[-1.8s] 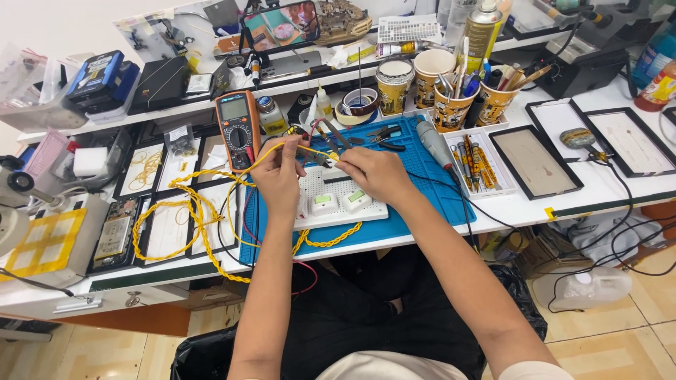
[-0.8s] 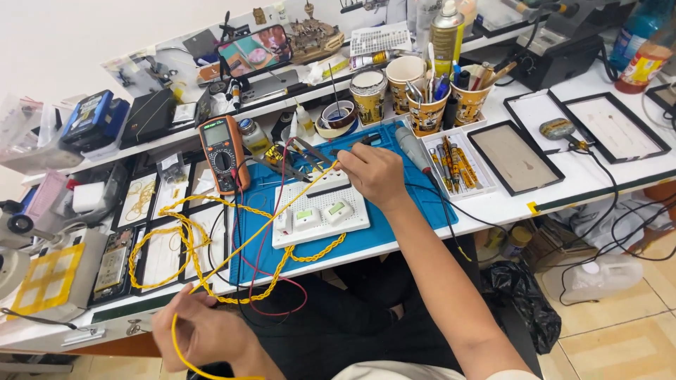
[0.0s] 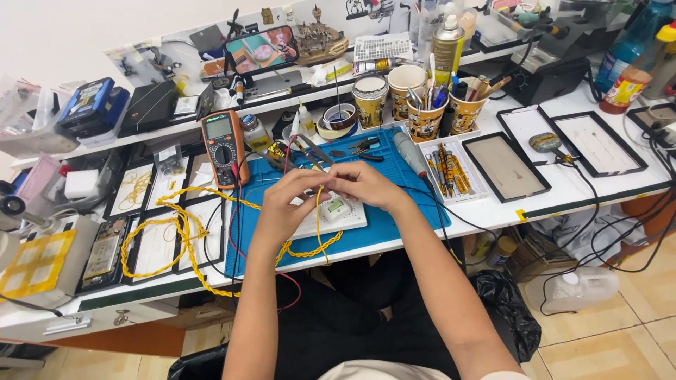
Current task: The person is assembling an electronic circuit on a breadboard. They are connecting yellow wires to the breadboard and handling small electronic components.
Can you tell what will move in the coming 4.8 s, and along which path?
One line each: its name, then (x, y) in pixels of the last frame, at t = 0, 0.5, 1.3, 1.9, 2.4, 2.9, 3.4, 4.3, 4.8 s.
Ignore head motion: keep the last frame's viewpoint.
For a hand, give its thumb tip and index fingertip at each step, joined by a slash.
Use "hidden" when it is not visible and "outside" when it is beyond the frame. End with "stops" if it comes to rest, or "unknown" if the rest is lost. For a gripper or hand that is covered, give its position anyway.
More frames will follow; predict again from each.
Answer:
single loose yellow wire: (318, 222) (306, 281) (322, 289) (319, 289) (313, 292) (284, 227) (282, 231) (294, 225) (300, 221)
left hand: (328, 194)/(332, 175) (319, 202)/(318, 203) (328, 209)/(325, 207) (321, 203)/(318, 203) (320, 201)/(315, 206) (330, 158)/(327, 149) (322, 161)/(319, 155) (326, 164)/(321, 174) (322, 162)/(322, 160)
right hand: (325, 180)/(327, 190) (324, 197)/(324, 206) (322, 200)/(324, 210) (320, 201)/(317, 209) (320, 200)/(315, 206) (337, 147)/(335, 168) (332, 161)/(330, 178) (330, 152)/(332, 163) (330, 156)/(333, 179)

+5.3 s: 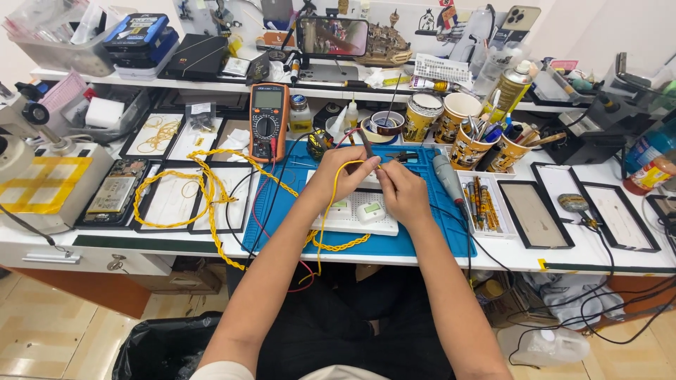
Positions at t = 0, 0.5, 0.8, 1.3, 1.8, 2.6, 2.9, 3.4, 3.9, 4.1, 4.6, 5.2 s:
single loose yellow wire: (325, 214) (339, 221) (329, 221) (338, 223) (347, 225) (353, 231) (377, 258) (355, 229) (431, 201) (421, 207) (328, 232) (325, 231)
left hand: (378, 159)/(365, 172) (377, 154)/(364, 177) (373, 154)/(362, 188) (383, 173)/(372, 177) (388, 175)/(391, 155) (378, 160)/(368, 168) (385, 173)/(384, 166) (377, 170)/(374, 162) (373, 165)/(359, 159) (379, 171)/(365, 163) (384, 174)/(379, 166) (382, 169)/(378, 159)
right hand: (378, 168)/(377, 177) (376, 172)/(377, 178) (381, 165)/(379, 167) (379, 170)/(374, 172) (387, 167)/(376, 186) (382, 163)/(374, 175) (388, 166)/(379, 181) (373, 174)/(370, 176) (373, 171)/(367, 177) (375, 169)/(372, 185) (387, 167)/(384, 192) (381, 174)/(372, 185)

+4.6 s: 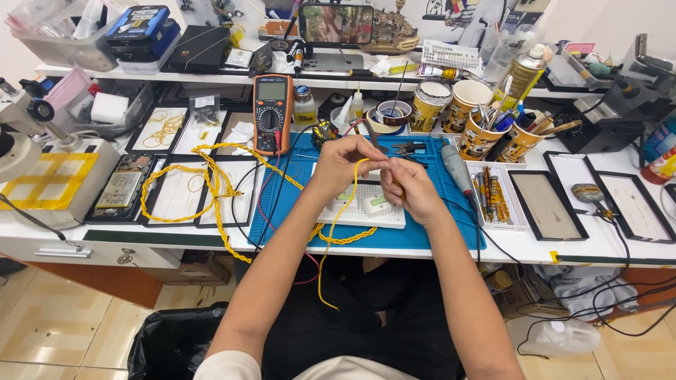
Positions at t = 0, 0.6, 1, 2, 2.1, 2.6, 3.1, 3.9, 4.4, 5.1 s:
single loose yellow wire: (333, 225) (329, 224) (324, 222) (321, 219) (323, 218) (324, 222) (334, 218) (306, 200) (322, 231) (326, 234)
left hand: (389, 165)/(384, 157) (387, 160)/(382, 150) (385, 153)/(380, 148) (387, 160)/(379, 155) (388, 158)/(382, 151) (386, 158)/(380, 154) (378, 144)/(370, 147) (376, 148)/(374, 167) (386, 160)/(382, 156) (383, 157)/(377, 155)
right hand: (392, 158)/(389, 183) (386, 165)/(377, 176) (384, 160)/(379, 165) (392, 153)/(389, 155) (397, 150)/(393, 153) (401, 148)/(396, 152) (403, 148)/(397, 151) (402, 147)/(394, 153) (385, 157)/(375, 174) (383, 165)/(370, 171)

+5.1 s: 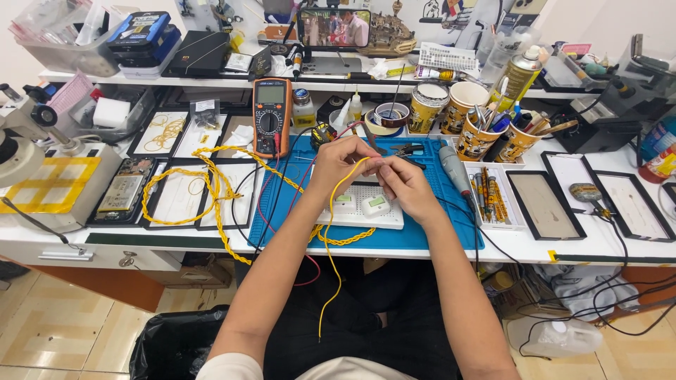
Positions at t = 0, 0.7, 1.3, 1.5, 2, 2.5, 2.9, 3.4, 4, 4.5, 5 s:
single loose yellow wire: (326, 234) (338, 239) (368, 256) (380, 255) (377, 232) (377, 252) (396, 237) (338, 223) (344, 220) (343, 215) (326, 212)
right hand: (383, 166)/(370, 172) (385, 163)/(376, 167) (379, 169)/(375, 174) (377, 171)/(377, 173) (384, 167)/(378, 171) (386, 168)/(381, 174) (378, 165)/(379, 169) (389, 159)/(378, 158) (389, 161)/(380, 164) (399, 153)/(389, 156) (397, 154)/(387, 158)

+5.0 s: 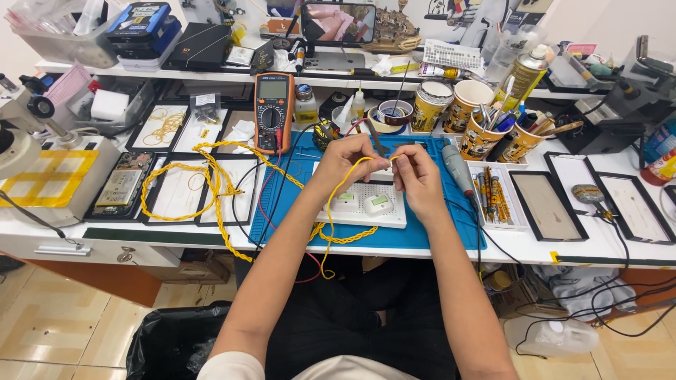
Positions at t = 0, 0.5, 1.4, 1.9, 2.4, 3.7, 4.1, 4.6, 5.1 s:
single loose yellow wire: (328, 211) (332, 212) (358, 220) (367, 231) (368, 234) (345, 256) (318, 258) (329, 261) (315, 218)
left hand: (388, 163)/(384, 162) (391, 155)/(388, 140) (373, 138)/(359, 153) (385, 155)/(386, 153) (387, 152)/(377, 161) (361, 194)/(357, 194) (349, 200)/(353, 204) (379, 201)/(380, 191) (367, 146)/(367, 147)
right hand: (401, 154)/(391, 158) (390, 149)/(384, 160) (376, 158)/(374, 152) (384, 160)/(380, 158) (385, 160)/(383, 155) (377, 185)/(371, 192) (373, 186)/(366, 191) (376, 188)/(371, 198) (373, 152)/(367, 154)

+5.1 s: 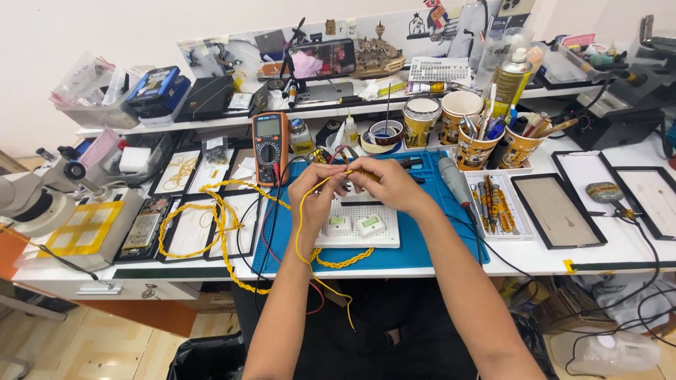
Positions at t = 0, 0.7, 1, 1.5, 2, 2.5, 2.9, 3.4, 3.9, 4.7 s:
single loose yellow wire: (298, 243) (304, 274) (307, 271) (313, 262) (297, 261) (293, 263) (291, 265) (287, 269) (333, 267) (302, 270)
left hand: (339, 170)/(340, 171) (337, 181)/(335, 179) (326, 178)/(324, 185) (341, 189)/(341, 178) (329, 180)/(327, 182) (339, 188)/(337, 172) (335, 188)/(332, 180) (332, 186)/(327, 183) (335, 184)/(329, 183) (339, 187)/(335, 181)
right hand: (349, 174)/(344, 177) (340, 184)/(338, 185) (338, 182)/(337, 181) (344, 179)/(340, 192) (333, 188)/(329, 198) (340, 187)/(330, 195) (338, 193)/(330, 205) (336, 192)/(338, 210) (338, 187)/(340, 207) (343, 183)/(343, 200)

